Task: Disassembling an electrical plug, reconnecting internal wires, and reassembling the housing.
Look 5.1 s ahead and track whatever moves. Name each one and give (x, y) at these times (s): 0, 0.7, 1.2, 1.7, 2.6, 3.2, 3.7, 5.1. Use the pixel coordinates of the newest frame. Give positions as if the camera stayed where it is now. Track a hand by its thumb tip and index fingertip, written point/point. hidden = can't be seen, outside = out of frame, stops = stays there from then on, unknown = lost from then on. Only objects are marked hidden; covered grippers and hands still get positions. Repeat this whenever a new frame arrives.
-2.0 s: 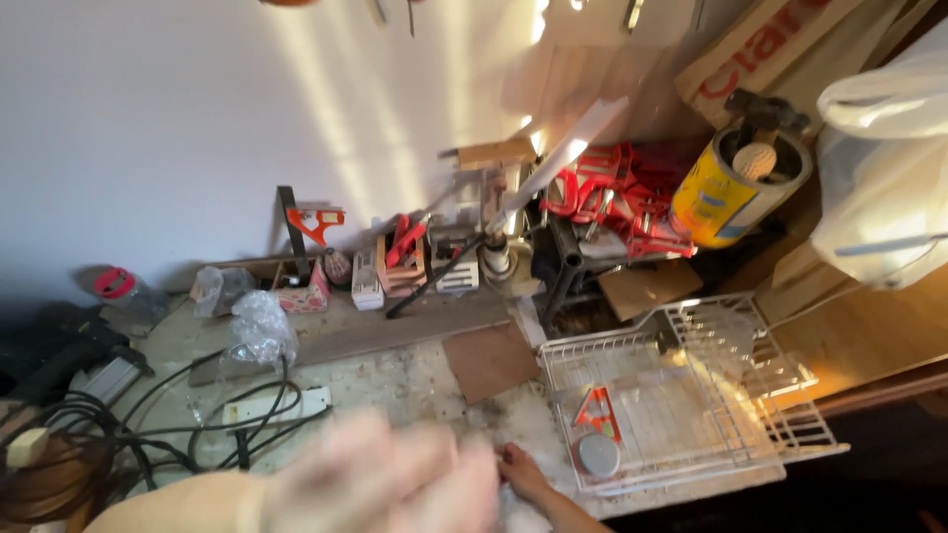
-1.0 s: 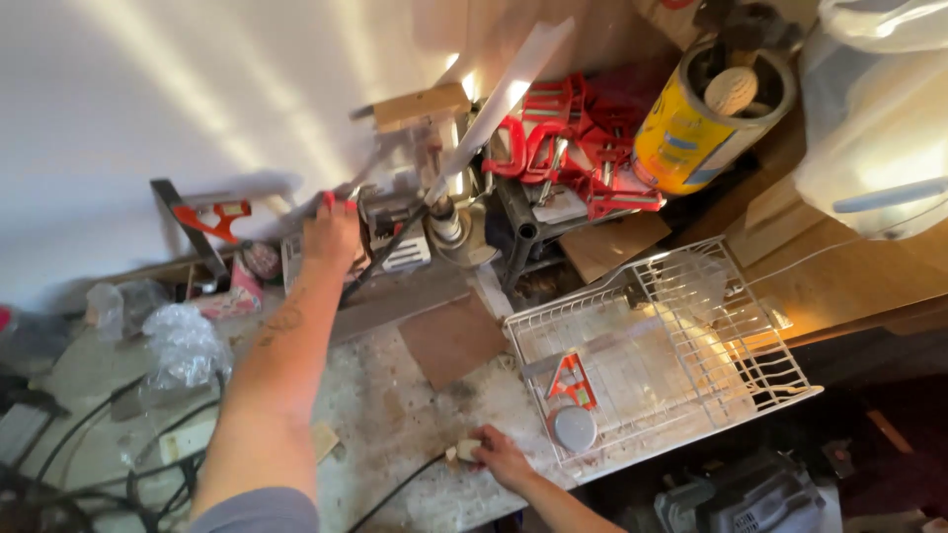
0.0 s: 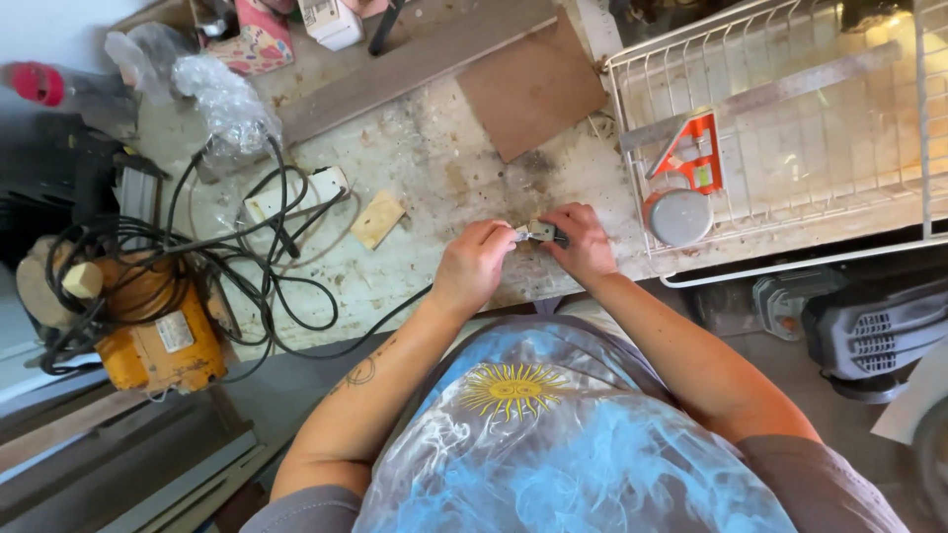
left hand: (515, 238)/(512, 244) (522, 241)/(519, 241) (525, 241)/(518, 240) (526, 242)/(519, 239) (531, 243)/(525, 239) (529, 250)/(521, 246) (530, 243)/(518, 253) (536, 249)/(532, 252)

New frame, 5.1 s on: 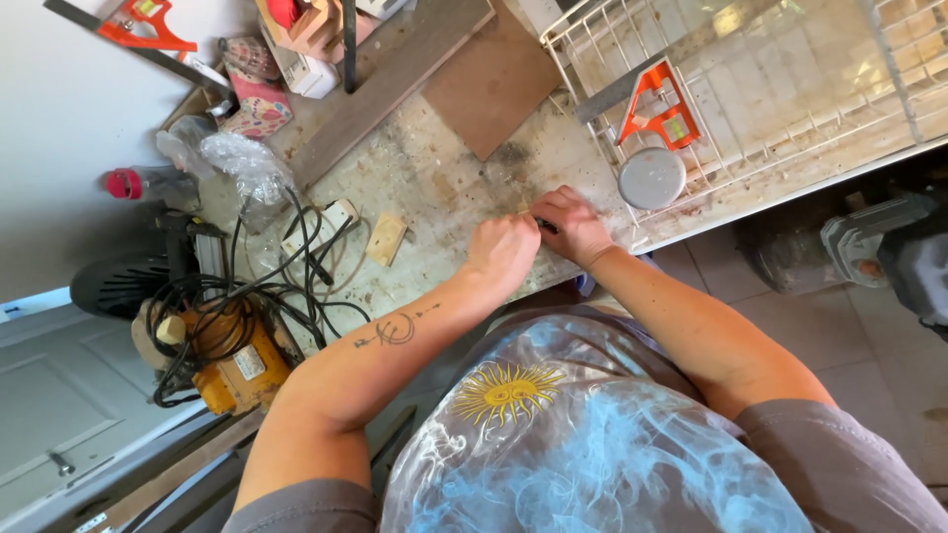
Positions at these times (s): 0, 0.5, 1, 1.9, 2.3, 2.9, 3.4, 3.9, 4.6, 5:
white two-pin electrical plug: (542, 224) (534, 224) (534, 224) (535, 225) (533, 226) (535, 226) (537, 225) (532, 227) (526, 225) (517, 228)
left hand: (522, 233)/(520, 238) (518, 252)/(510, 226) (511, 246)/(512, 241) (522, 240)/(510, 251) (510, 224)/(506, 242) (520, 233)/(514, 242) (522, 237)/(515, 236) (518, 232)/(508, 241) (508, 262)/(498, 248) (504, 249)/(496, 243)

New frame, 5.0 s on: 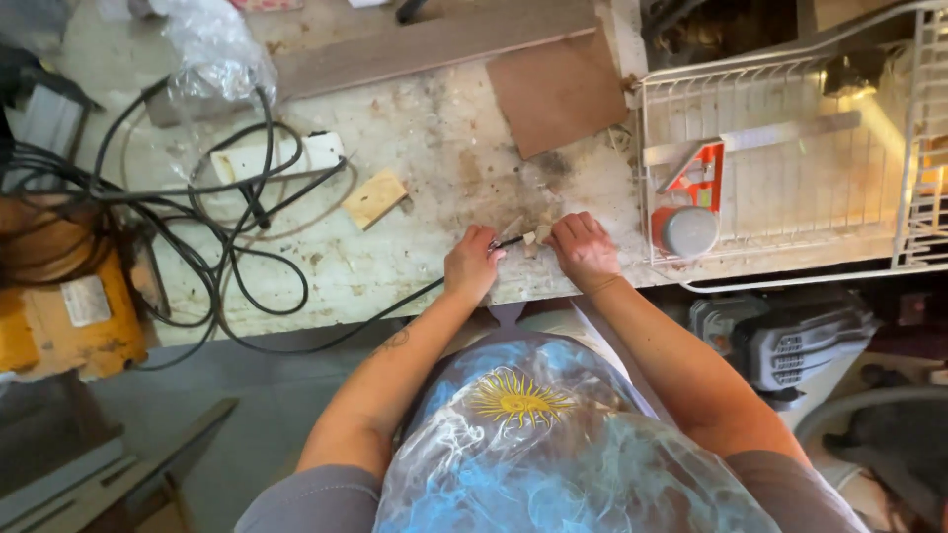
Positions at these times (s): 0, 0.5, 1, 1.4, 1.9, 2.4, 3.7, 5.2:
white two-pin electrical plug: (545, 234) (546, 235) (547, 234) (549, 238) (549, 238) (560, 238) (530, 263) (549, 257)
black power cord: (403, 302) (411, 300) (415, 299) (415, 298) (416, 297) (400, 309) (375, 312) (339, 342)
small clear screwdriver with red cap: (507, 232) (507, 234) (507, 236) (507, 233) (506, 228) (495, 190) (428, 226) (428, 226)
strip of whitish tape: (529, 238) (532, 239) (533, 239) (534, 240) (534, 240) (539, 241) hidden (468, 282)
left hand: (502, 250)/(494, 241) (506, 251)/(502, 243) (506, 253)/(502, 243) (503, 252)/(501, 242) (505, 253)/(501, 241) (504, 215)/(492, 192) (498, 256)/(492, 277) (454, 276)/(456, 273)
right hand: (548, 232)/(557, 236) (561, 233)/(557, 234) (556, 239)/(560, 230) (560, 201)/(561, 195) (537, 199)/(541, 180) (550, 248)/(550, 224) (527, 285)/(529, 243) (544, 282)/(552, 238)

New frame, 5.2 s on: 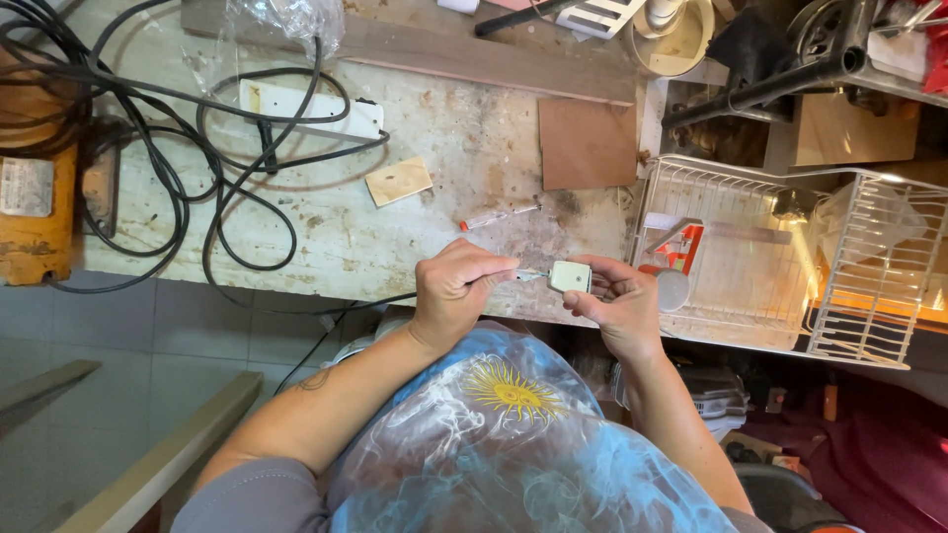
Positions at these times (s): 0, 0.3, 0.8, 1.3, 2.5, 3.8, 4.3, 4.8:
white two-pin electrical plug: (570, 277) (563, 284) (572, 288) hidden (573, 213) (549, 216) stops
strip of whitish tape: (530, 274) (529, 270) (535, 277) (540, 285) (549, 236) (521, 243) stops
left hand: (516, 266)/(518, 264) (513, 255)/(524, 263) (534, 267)/(540, 276) (534, 291)/(536, 302) (533, 247)/(533, 234) (498, 229)/(498, 242) (498, 236)/(498, 262) (499, 231)/(495, 248)
right hand: (563, 298)/(576, 261) (541, 323)/(553, 250) (544, 285)/(537, 279) (551, 274)/(550, 279) (560, 240)/(572, 236) (537, 247)/(543, 244) (525, 250)/(534, 242) (529, 250)/(538, 247)

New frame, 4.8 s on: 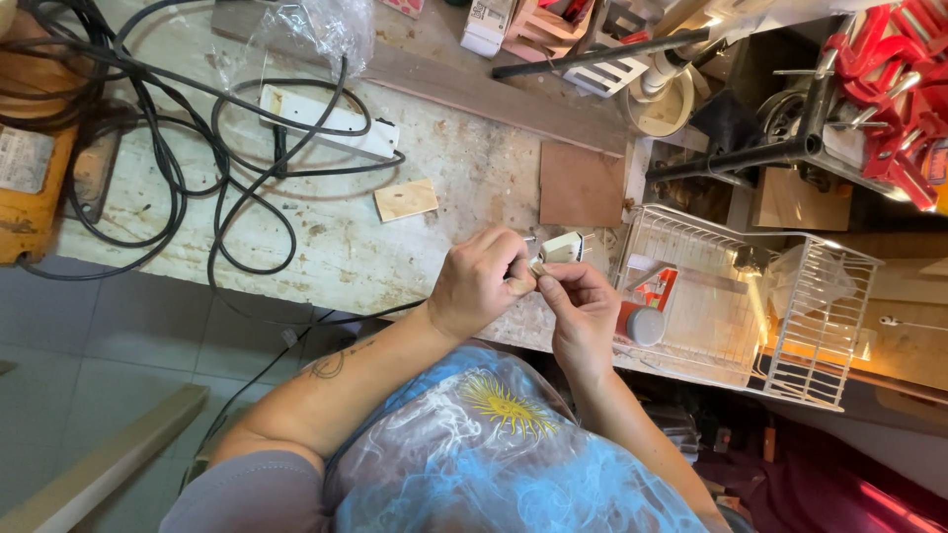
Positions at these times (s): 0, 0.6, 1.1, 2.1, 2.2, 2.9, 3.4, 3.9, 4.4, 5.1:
white two-pin electrical plug: (561, 247) (570, 248) (566, 236) (524, 228) (527, 230) (572, 263) (588, 278) (600, 281) (605, 285) (608, 291)
black power cord: (391, 311) (392, 308) (390, 312) (488, 249) (492, 251) (528, 273) (546, 281) (404, 308) (411, 322) (556, 273)
strip of whitish tape: (538, 268) (546, 270) (540, 259) (545, 271) (549, 270) hidden hidden hidden (567, 294) (567, 294)
left hand: (516, 254)/(513, 269) (540, 257)/(538, 271) (531, 238)/(534, 247) (483, 206)/(497, 219) (488, 207)/(501, 221) (517, 280)/(521, 272) (536, 279)/(537, 286) (555, 278)/(558, 285) (564, 276)/(563, 279) (545, 262)/(554, 283)
right hand: (540, 274)/(547, 273) (546, 275)/(554, 275) (546, 273)/(553, 271) (559, 275)/(564, 271) (570, 273)/(561, 265) (566, 272)/(588, 244) (577, 284)/(604, 248) (574, 292)/(584, 263) (582, 295)/(597, 258) (606, 335)/(627, 267)

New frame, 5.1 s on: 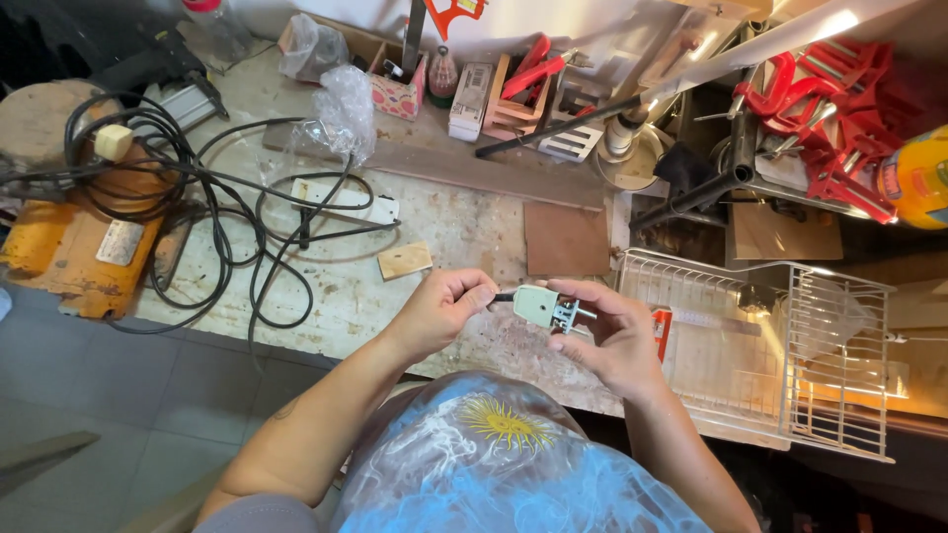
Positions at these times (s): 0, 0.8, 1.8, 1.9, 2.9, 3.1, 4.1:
white two-pin electrical plug: (544, 308) (547, 313) (518, 281) (518, 281) (522, 291) (523, 295) (530, 301)
black power cord: (501, 298) (503, 314) (421, 384) (421, 383) (417, 405) stops
left hand: (490, 288)/(499, 306) (493, 302)/(497, 326) (490, 307)/(478, 328) (489, 306)/(477, 329) (489, 323)/(479, 347) (488, 326)/(478, 351) (492, 322)/(486, 351)
right hand: (539, 345)/(554, 283) (584, 326)/(551, 293) (536, 277)/(538, 272) (535, 275)/(536, 270) (542, 285)/(536, 284) (545, 289)/(537, 289) (551, 299)/(551, 289)

